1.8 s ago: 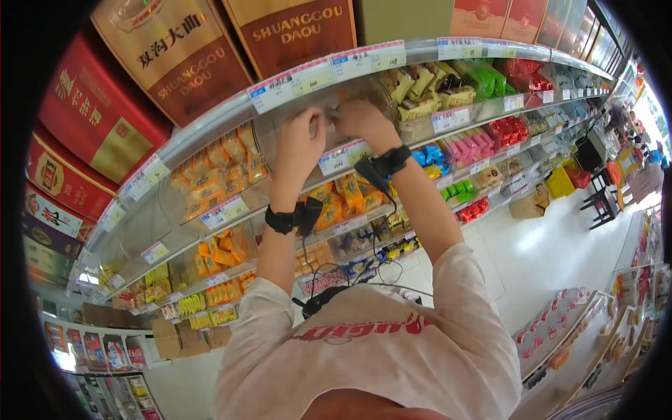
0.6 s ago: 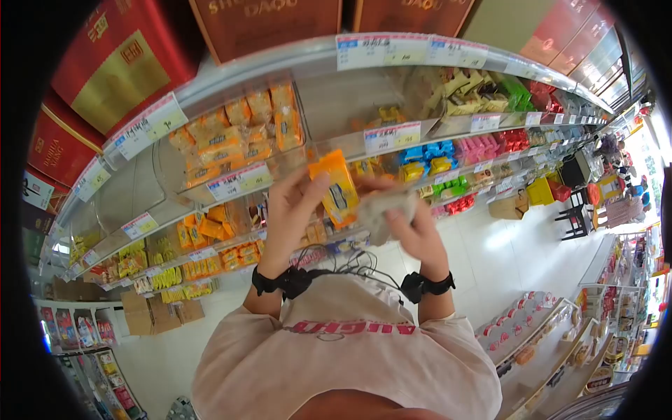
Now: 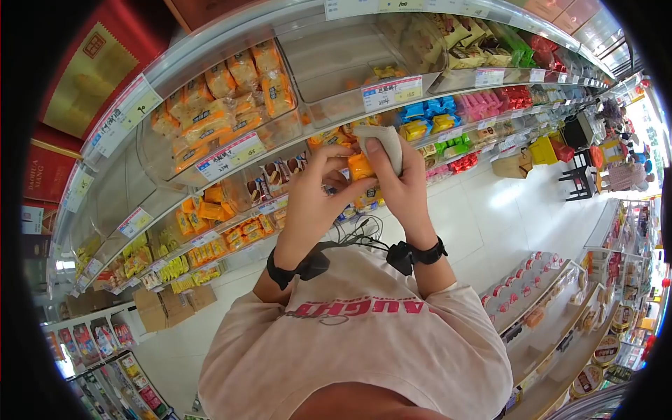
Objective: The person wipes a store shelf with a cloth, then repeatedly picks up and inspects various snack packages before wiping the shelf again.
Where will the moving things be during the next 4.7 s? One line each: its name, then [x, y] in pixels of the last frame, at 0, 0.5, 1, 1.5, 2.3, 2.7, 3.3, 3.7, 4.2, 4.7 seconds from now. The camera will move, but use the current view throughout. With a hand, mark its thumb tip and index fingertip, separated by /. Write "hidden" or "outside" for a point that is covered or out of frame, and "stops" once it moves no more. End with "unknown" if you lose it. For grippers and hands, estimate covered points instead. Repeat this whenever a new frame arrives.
grey cleaning cloth: [383, 144] [358, 156] [377, 167] [398, 168] [417, 140] [419, 135] [438, 131] [403, 138] [325, 169] [241, 199]
orange snack packet: [360, 166] [329, 141] [352, 136] [365, 143] [363, 139] [364, 144] [372, 147] [372, 145] [322, 205] [244, 230]
left hand: [369, 184]/[348, 152] [328, 153]/[310, 131] [358, 147]/[346, 119] [359, 137]/[356, 107] [366, 148]/[339, 99] [372, 166]/[333, 110] [372, 169]/[349, 119] [383, 170]/[366, 130] [321, 194]/[310, 179] [235, 218]/[234, 215]
right hand: [372, 142]/[364, 141] [347, 172]/[345, 144] [367, 180]/[376, 136] [389, 161]/[369, 150] [401, 141]/[398, 125] [405, 133]/[401, 119] [435, 131]/[419, 109] [398, 138]/[384, 126] [320, 172]/[312, 163] [235, 205]/[242, 199]

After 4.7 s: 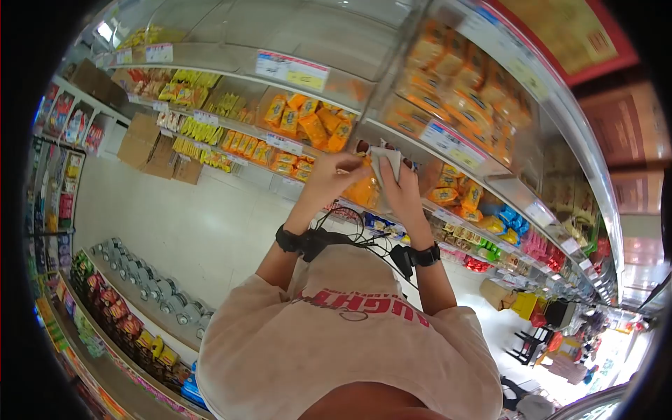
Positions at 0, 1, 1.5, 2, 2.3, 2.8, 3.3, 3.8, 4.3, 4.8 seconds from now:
grey cleaning cloth: [385, 163] [371, 185] [568, 227] [559, 187] [554, 180] [578, 254] [536, 255] [505, 239] [553, 259] [526, 255]
orange snack packet: hidden hidden hidden hidden hidden [574, 218] [525, 242] [477, 226] [531, 249] [519, 238]
left hand: [369, 171]/[361, 165] [345, 142]/[345, 133] [525, 235]/[524, 232] [538, 181]/[528, 175] [540, 187]/[528, 177] [567, 219]/[574, 201] [518, 235]/[530, 224] [467, 237]/[488, 207] [504, 266]/[527, 230] [513, 242]/[525, 212]
right hand: [380, 163]/[381, 161] [362, 197]/[374, 175] [561, 229]/[575, 221] [559, 192]/[558, 191] [554, 185]/[549, 185] [590, 260]/[586, 240] [535, 251]/[527, 239] [494, 235]/[504, 230] [553, 262]/[552, 222] [538, 252]/[530, 225]

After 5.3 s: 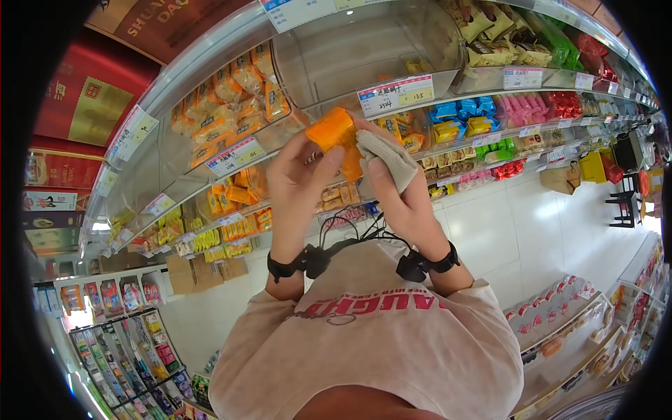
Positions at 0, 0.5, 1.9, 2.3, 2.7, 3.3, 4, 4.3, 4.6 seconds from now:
grey cleaning cloth: [387, 157] [388, 166] [245, 217] [247, 220] [302, 193] [422, 100] [335, 48] [318, 43] [328, 51]
orange snack packet: [338, 142] [337, 145] [217, 212] [212, 199] [218, 194] hidden hidden hidden hidden
left hand: [339, 153]/[328, 123] [328, 151]/[317, 125] [213, 221]/[212, 213] [220, 200]/[205, 201] [219, 195]/[202, 192] [262, 191]/[263, 179] [366, 132]/[346, 82] [363, 135]/[349, 84] [366, 138]/[349, 85]
right hand: [367, 163]/[359, 122] [373, 161]/[361, 150] [245, 225]/[243, 210] [243, 229]/[245, 214] [290, 206]/[294, 185] [431, 115]/[426, 77] [339, 51]/[334, 25] [317, 45]/[313, 24] [319, 47]/[307, 32]

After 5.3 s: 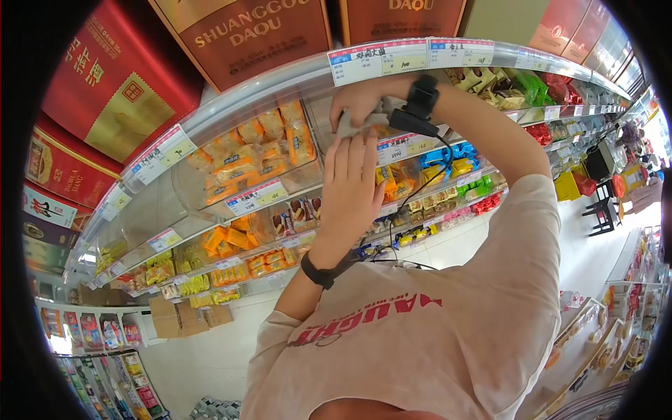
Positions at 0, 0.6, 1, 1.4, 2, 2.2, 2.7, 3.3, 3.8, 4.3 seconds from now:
grey cleaning cloth: [357, 121] [404, 120] [398, 128] [359, 138] [350, 138] [348, 129] [367, 131] [234, 354] [253, 385] [263, 383]
left hand: [382, 183]/[374, 133] [309, 241]/[315, 232] [287, 255]/[288, 248] [274, 264]/[275, 258] [281, 263]/[280, 255] [302, 258]/[301, 249] [334, 270]/[335, 262] [318, 380]/[319, 378] [301, 418]/[301, 413] [302, 418]/outside
right hand: [360, 126]/[336, 129] [418, 119]/[406, 112] [390, 138]/[388, 134] [357, 145]/[353, 142] [332, 142]/[328, 135] [332, 121]/[325, 115] [386, 115]/[362, 93] [242, 364]/[226, 344] [241, 387]/[239, 377] [249, 385]/[243, 373]

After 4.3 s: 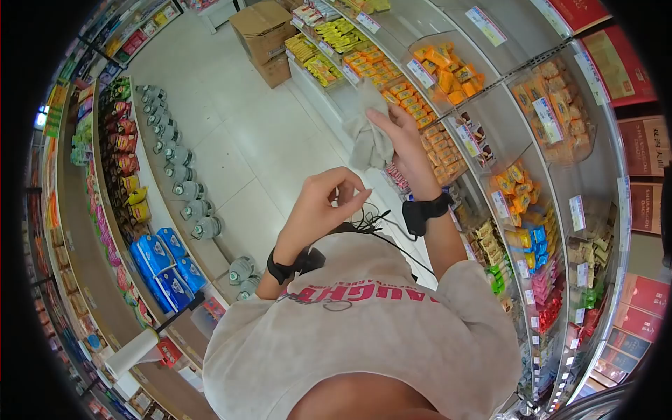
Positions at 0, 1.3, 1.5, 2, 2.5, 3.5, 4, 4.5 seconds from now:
grey cleaning cloth: [368, 131] [369, 142] [373, 138] [372, 138] [386, 138] [347, 159] [324, 134] [372, 156]
left hand: [364, 195]/[357, 195] [335, 147]/[338, 155] [352, 151]/[342, 138] [361, 168]/[341, 131] [363, 176]/[366, 159] [322, 144]/[320, 140] [291, 121]/[290, 118] [343, 126]/[339, 125]
right hand: [370, 113]/[367, 104] [386, 142]/[388, 114] [390, 135]/[391, 111] [395, 132]/[396, 114] [406, 135]/[407, 118] [367, 162]/[375, 148] [366, 155]/[371, 146] [404, 190]/[412, 175]

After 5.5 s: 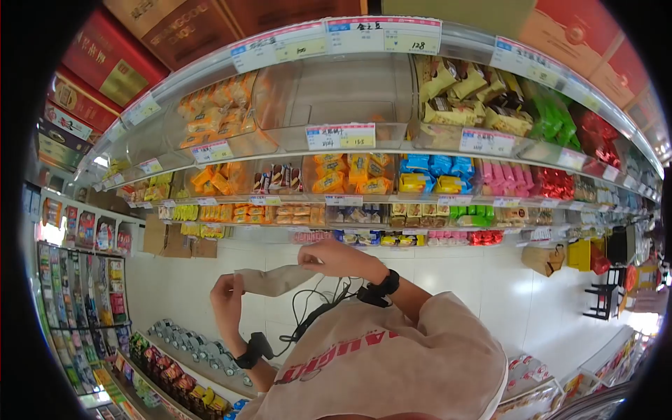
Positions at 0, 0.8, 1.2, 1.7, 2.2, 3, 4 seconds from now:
grey cleaning cloth: [273, 279] [288, 243] [255, 244] [118, 174] [158, 158] stops
left hand: [237, 275]/[239, 279] [276, 247]/[270, 239] [254, 242]/[248, 222] [109, 198]/[101, 204] [153, 173]/[150, 163] [187, 202]/[179, 205] [227, 184]/[217, 175]
right hand: [308, 267]/[305, 261] [306, 247]/[301, 239] [254, 230]/[248, 222] [218, 221]/[214, 216] [238, 214]/[235, 210] [349, 176]/[358, 172] [369, 201]/[371, 195]

